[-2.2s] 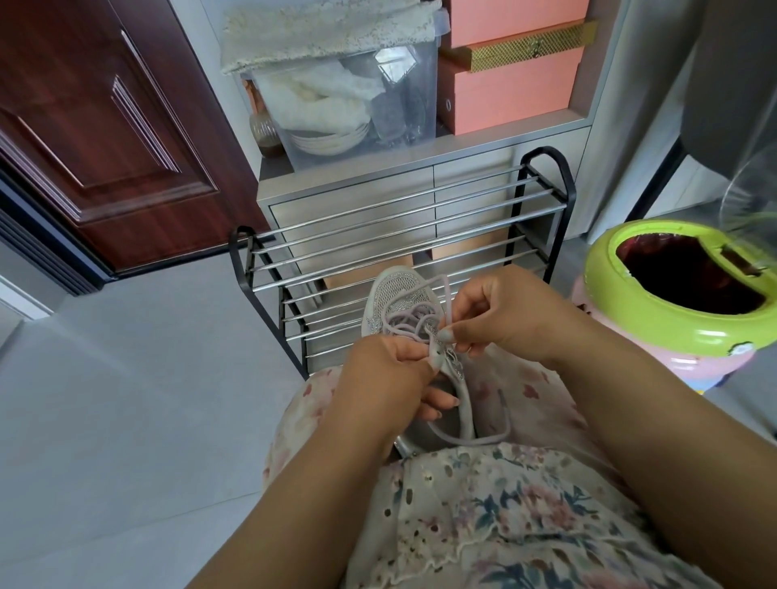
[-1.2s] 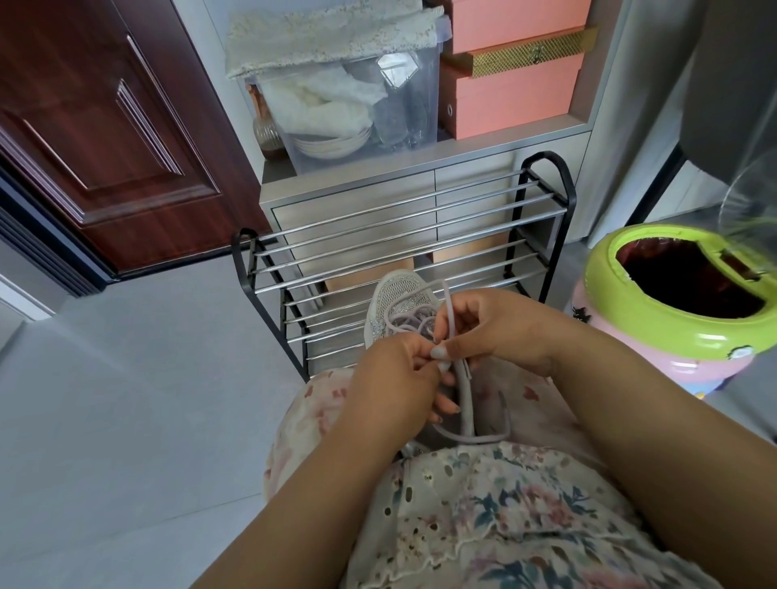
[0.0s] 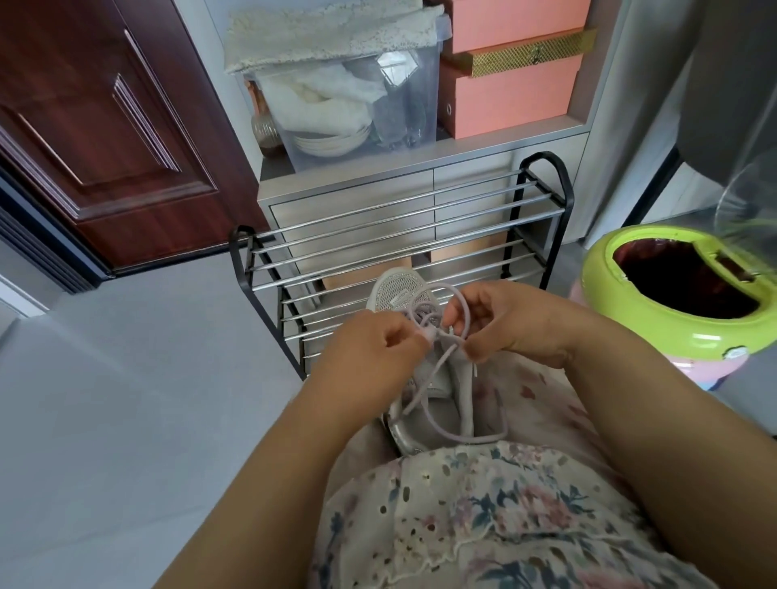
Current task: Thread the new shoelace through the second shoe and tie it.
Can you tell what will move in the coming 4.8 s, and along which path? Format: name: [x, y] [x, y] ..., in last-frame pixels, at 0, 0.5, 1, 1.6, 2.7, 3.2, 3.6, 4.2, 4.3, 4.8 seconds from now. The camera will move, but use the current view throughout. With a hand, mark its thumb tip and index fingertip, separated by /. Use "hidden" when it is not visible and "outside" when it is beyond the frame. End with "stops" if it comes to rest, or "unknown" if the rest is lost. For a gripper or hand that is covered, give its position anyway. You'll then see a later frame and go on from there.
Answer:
pale lilac shoelace: [435, 340] [429, 342] [438, 342] [424, 344] [418, 338] stops
left hand: [433, 328]/[430, 362] [426, 334]/[430, 355] [456, 355]/[447, 380] [410, 329]/[412, 355] [401, 323]/[394, 338] [400, 318]/[396, 335] [366, 315]/[369, 343] [392, 318]/[384, 345] [383, 320]/[376, 346] [375, 304]/[390, 329]
right hand: [467, 365]/[447, 334] [467, 367]/[445, 330] [464, 368]/[440, 331] [471, 362]/[456, 343] [425, 313]/[438, 313] [413, 329]/[426, 323] [447, 300]/[465, 315] [422, 320]/[441, 323] [428, 319]/[447, 323] [418, 294]/[435, 303]

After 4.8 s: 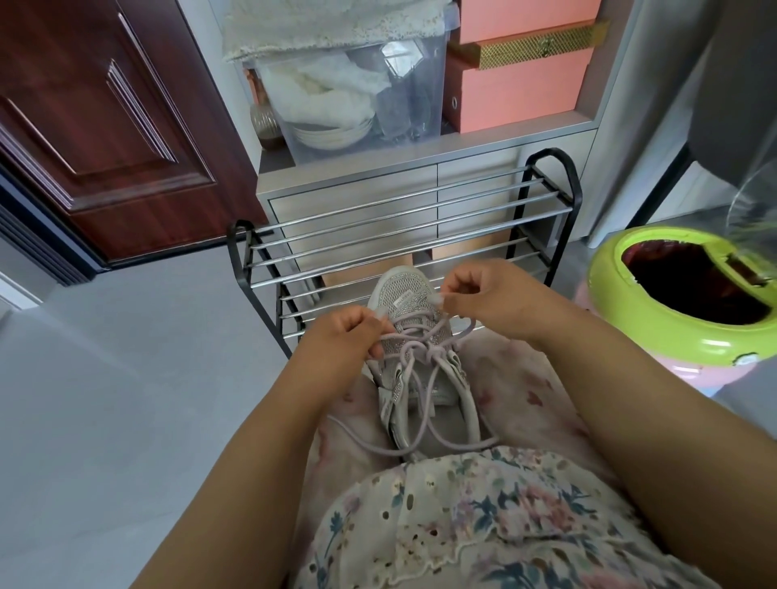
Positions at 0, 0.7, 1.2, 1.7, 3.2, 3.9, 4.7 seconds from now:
left hand: [380, 308]/[395, 334] [400, 311]/[404, 329] [402, 323]/[398, 339] [403, 320]/[399, 337] [385, 319]/[385, 349] [395, 340]/[395, 361] [386, 332]/[391, 349]
right hand: [424, 298]/[442, 307] [422, 324]/[428, 328] [435, 322]/[440, 326] [415, 320]/[424, 322] [436, 312]/[441, 320] [453, 345]/[458, 339] [453, 321]/[468, 326]

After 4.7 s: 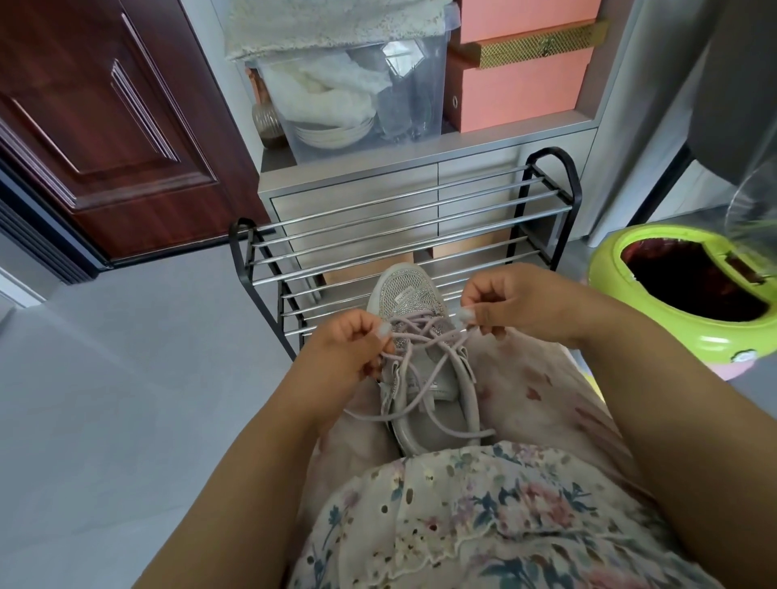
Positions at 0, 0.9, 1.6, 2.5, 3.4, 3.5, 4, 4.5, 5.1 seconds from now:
pale lilac shoelace: [425, 341] [423, 342] [421, 348] [424, 368] [425, 360] [427, 355] [422, 364] [414, 362] [435, 361]
left hand: [386, 327]/[392, 343] [414, 335]/[405, 351] [414, 337]/[402, 354] [423, 366]/[416, 354] [398, 360]/[394, 358] [392, 361]/[391, 359] [388, 359]/[387, 359] [400, 357]/[395, 358] [395, 359]/[412, 356]
right hand: [452, 315]/[467, 320] [424, 334]/[433, 332] [426, 341]/[432, 337] [427, 377]/[420, 349] [443, 370]/[440, 363] [459, 356]/[454, 351] [437, 379]/[446, 373] [408, 370]/[417, 363] [426, 313]/[432, 326]

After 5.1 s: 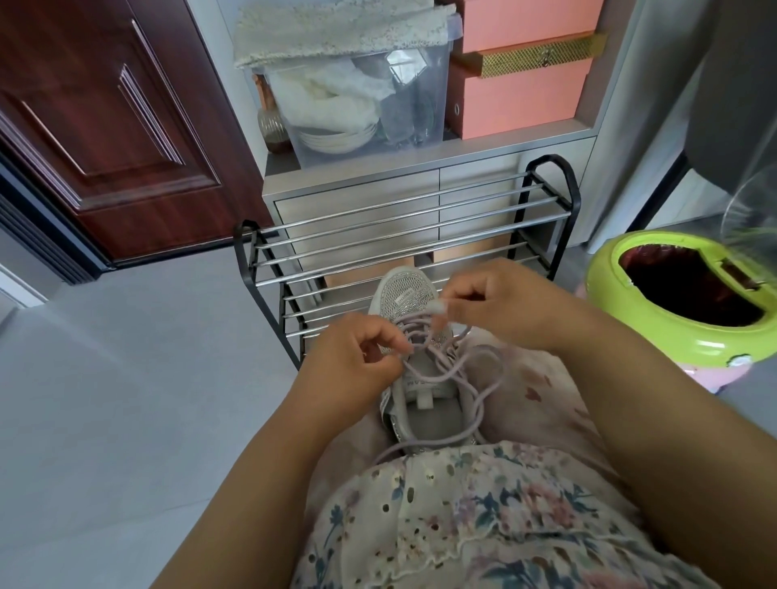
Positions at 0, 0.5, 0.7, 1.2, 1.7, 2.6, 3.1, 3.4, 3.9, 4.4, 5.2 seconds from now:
pale lilac shoelace: [436, 359] [442, 369] [443, 367] [447, 366] [447, 367] [443, 369] [445, 372] [444, 375] [442, 341] [445, 333] [435, 357]
left hand: [396, 357]/[413, 354] [453, 350]/[452, 368] [449, 355]/[445, 367] [440, 332]/[427, 370] [448, 356]/[446, 368] [432, 330]/[413, 368] [434, 365]/[439, 399] [429, 359]/[418, 374] [430, 341]/[436, 321] [453, 326]/[439, 336] [411, 380]/[421, 369]
right hand: [427, 312]/[433, 325] [443, 388]/[429, 343] [451, 381]/[433, 337] [456, 366]/[437, 327] [453, 370]/[434, 320] [462, 357]/[439, 326] [473, 346]/[452, 329] [455, 356]/[468, 348] [440, 322]/[452, 327] [441, 323]/[437, 295] [450, 370]/[446, 367]

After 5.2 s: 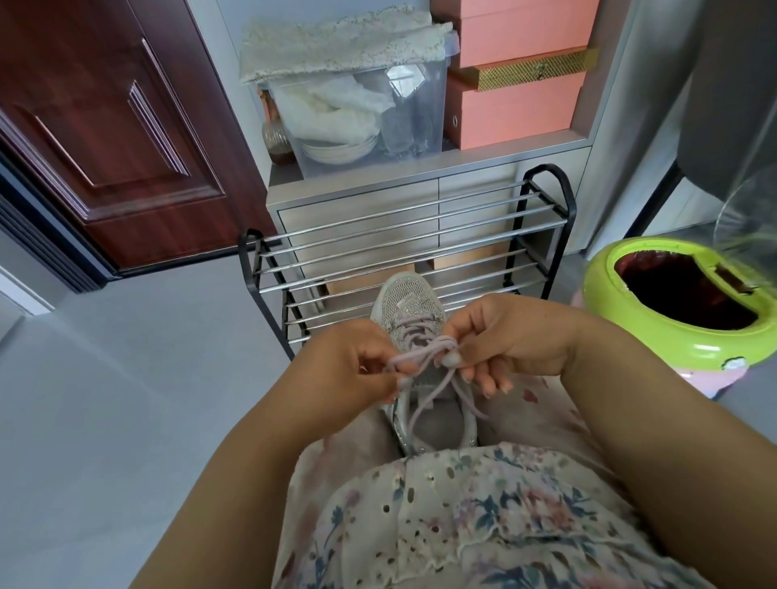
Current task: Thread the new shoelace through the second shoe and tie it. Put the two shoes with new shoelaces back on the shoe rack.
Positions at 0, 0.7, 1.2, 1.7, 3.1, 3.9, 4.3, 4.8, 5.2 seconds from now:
light grey sneaker: [422, 367] [422, 367] [422, 367] [422, 367] [421, 365] [422, 366] [420, 366] [421, 365] [409, 346]
pale lilac shoelace: [432, 358] [435, 382] [437, 380] [439, 389] [436, 391] [424, 386] [425, 379] [425, 374] [408, 331]
left hand: [410, 381]/[419, 370] [455, 414]/[426, 385] [434, 390]/[425, 390] [423, 406]/[433, 408] [419, 360]/[414, 372] [420, 349]/[405, 363] [410, 369]/[399, 356] [398, 350]/[388, 359] [383, 314]/[372, 326]
right hand: [447, 370]/[443, 368] [448, 380]/[431, 388] [473, 378]/[459, 360] [468, 381]/[463, 382] [471, 414]/[435, 399] [432, 412]/[448, 431] [427, 366]/[437, 345] [440, 345]/[449, 337] [425, 304]/[425, 300]

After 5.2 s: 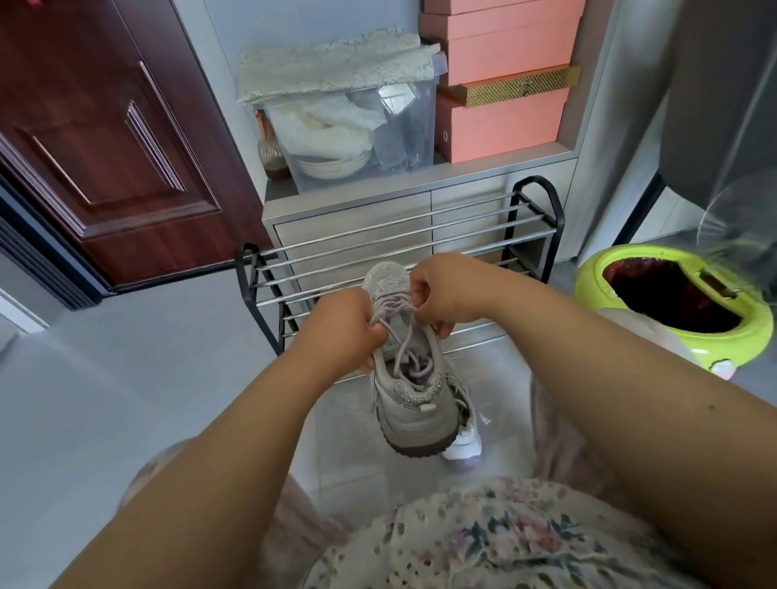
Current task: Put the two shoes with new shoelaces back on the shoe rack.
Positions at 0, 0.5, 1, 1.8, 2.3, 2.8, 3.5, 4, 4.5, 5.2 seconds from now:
light grey sneaker: [404, 355] [401, 384] [407, 398] [407, 403] [400, 405] [401, 408] [404, 404] [407, 407] [406, 402] [409, 383]
light grey sneaker: [461, 425] [461, 425] [461, 425] [461, 425] [461, 425] [461, 425] [456, 423] [454, 425] [458, 430] [464, 402]
pale lilac shoelace: [403, 340] [402, 367] [408, 389] [404, 398] [401, 400] [401, 405] [403, 401] [414, 404] [414, 397] [416, 374]
left hand: [378, 325]/[368, 336] [379, 358]/[374, 365] [393, 381]/[387, 385] [390, 403]/[386, 403] [389, 400]/[385, 408] [395, 394]/[378, 401] [379, 386]/[398, 401] [395, 391]/[414, 408] [397, 383]/[422, 398] [405, 362]/[424, 379]
right hand: [419, 313]/[419, 310] [429, 341]/[435, 344] [461, 369]/[462, 370] [466, 374]/[463, 372] [468, 381]/[466, 381] [455, 376]/[458, 375] [451, 374]/[459, 400] [454, 385]/[450, 405] [448, 386]/[468, 414] [462, 365]/[471, 386]

